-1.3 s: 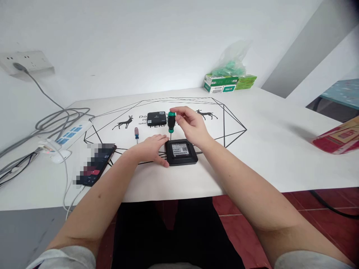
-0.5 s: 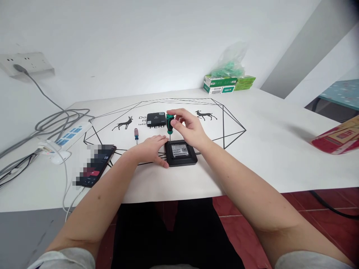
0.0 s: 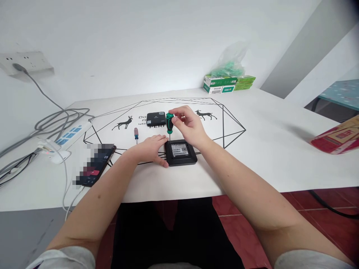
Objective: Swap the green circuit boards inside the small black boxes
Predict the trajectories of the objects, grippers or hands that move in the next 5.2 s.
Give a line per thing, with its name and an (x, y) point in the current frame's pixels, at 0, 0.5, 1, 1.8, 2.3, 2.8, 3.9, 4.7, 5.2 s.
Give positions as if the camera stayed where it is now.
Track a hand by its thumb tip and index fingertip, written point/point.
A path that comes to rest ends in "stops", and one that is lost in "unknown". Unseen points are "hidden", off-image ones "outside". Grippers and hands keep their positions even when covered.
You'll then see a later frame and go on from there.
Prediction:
green and black screwdriver: (169, 126) (170, 126) (169, 125) (170, 125) (170, 125) (176, 121) (193, 128) stops
small black box: (181, 152) (181, 152) (181, 152) (181, 152) (180, 152) (181, 152) (168, 129) (177, 124) (176, 119)
left hand: (170, 167)/(170, 140) (170, 167)/(170, 139) (170, 167)/(170, 139) (170, 167)/(169, 139) (170, 167)/(169, 139) (171, 168)/(169, 137) (173, 137)/(159, 115) (172, 142)/(166, 129) (160, 135)/(148, 129)
right hand: (171, 118)/(169, 114) (168, 122)/(168, 116) (172, 118)/(166, 113) (169, 122)/(167, 115) (169, 122)/(165, 115) (177, 113)/(179, 105) (170, 146)/(164, 121) (179, 133)/(177, 123) (177, 125)/(176, 117)

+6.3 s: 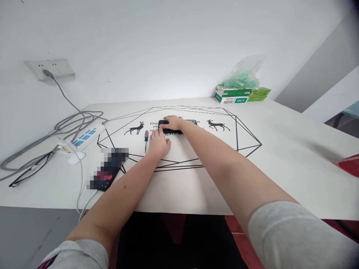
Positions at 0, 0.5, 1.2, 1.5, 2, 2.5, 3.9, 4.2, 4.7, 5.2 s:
green and black screwdriver: (208, 139) (208, 139) (208, 139) (208, 139) (203, 129) (197, 125) (198, 131) stops
small black box: (167, 126) (163, 135) (178, 143) (181, 146) (185, 153) (185, 153) (185, 152) (185, 152) (185, 153) (181, 152)
left hand: (167, 139)/(161, 129) (158, 127)/(155, 121) (182, 157)/(176, 128) (183, 160)/(181, 132) (185, 166)/(187, 142) (187, 165)/(189, 144) (187, 166)/(189, 144) (187, 167)/(188, 144) (187, 164)/(187, 143) (188, 149)/(184, 140)
right hand: (160, 125)/(164, 120) (158, 144)/(160, 130) (178, 149)/(175, 126) (194, 127)/(197, 124) (197, 128)/(197, 118) (188, 124)/(188, 111) (195, 116)/(188, 119) (195, 118)/(193, 120) (192, 120)/(190, 116) (189, 122)/(190, 119)

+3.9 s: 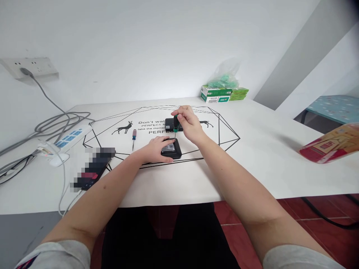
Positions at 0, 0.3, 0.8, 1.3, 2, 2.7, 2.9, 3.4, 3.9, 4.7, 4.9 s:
left hand: (173, 162)/(176, 142) (173, 162)/(175, 141) (174, 160)/(174, 141) (174, 145)/(172, 138) (174, 151)/(175, 142) (175, 163)/(174, 141) (175, 163)/(174, 140) (175, 159)/(170, 137) (167, 165)/(161, 136) (153, 133)/(154, 135) (153, 133)/(151, 124)
right hand: (177, 113)/(172, 116) (178, 116)/(177, 117) (175, 118)/(173, 114) (172, 119)/(174, 116) (183, 119)/(173, 114) (175, 121)/(174, 113) (181, 119)/(172, 114) (172, 121)/(175, 112) (176, 119)/(179, 110) (178, 115)/(184, 108) (178, 115)/(184, 108)

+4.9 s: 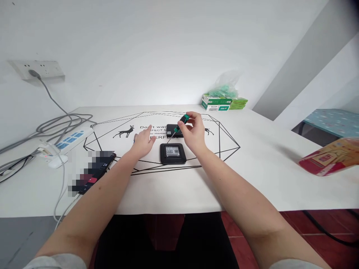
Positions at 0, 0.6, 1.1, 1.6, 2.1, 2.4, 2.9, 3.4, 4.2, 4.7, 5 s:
green and black screwdriver: (179, 126) (176, 129) (174, 131) (175, 133) (175, 133) (175, 133) (176, 132) (175, 131) (175, 132) (175, 131) (177, 129)
small black box: (173, 154) (176, 156) (180, 158) stops
left hand: (154, 138)/(152, 129) (174, 170)/(171, 143) (177, 173)/(174, 149) (177, 175)/(172, 144) stops
right hand: (180, 122)/(186, 115) (174, 127)/(178, 119) (172, 129)/(173, 121) (171, 128)/(172, 124) (180, 125)/(172, 124) (179, 124)/(176, 124) (175, 126)/(174, 121) (173, 126)/(175, 122) (181, 126)/(172, 122) (173, 130)/(174, 120) (175, 128)/(177, 118)

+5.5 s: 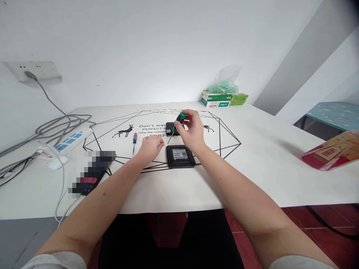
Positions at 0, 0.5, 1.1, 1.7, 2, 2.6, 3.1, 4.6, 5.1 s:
green and black screwdriver: (177, 125) (177, 126) (174, 129) (171, 135) stops
left hand: (161, 142)/(163, 145) (155, 141)/(155, 135) (174, 166)/(173, 143) (174, 164)/(170, 142) stops
right hand: (176, 122)/(181, 112) (175, 124)/(177, 115) (169, 129)/(172, 120) (163, 134)/(169, 127) (169, 130)/(169, 126) (172, 127)/(167, 128) (169, 131)/(172, 126) (172, 123)/(166, 126) (167, 131)/(168, 128)

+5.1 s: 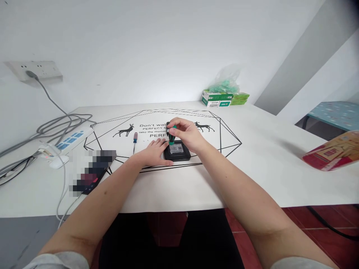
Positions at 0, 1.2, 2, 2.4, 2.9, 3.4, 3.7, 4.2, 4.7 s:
right hand: (168, 131)/(168, 128) (168, 131)/(168, 129) (169, 132)/(166, 129) (169, 130)/(167, 128) (171, 128)/(167, 128) (171, 127)/(167, 126) stops

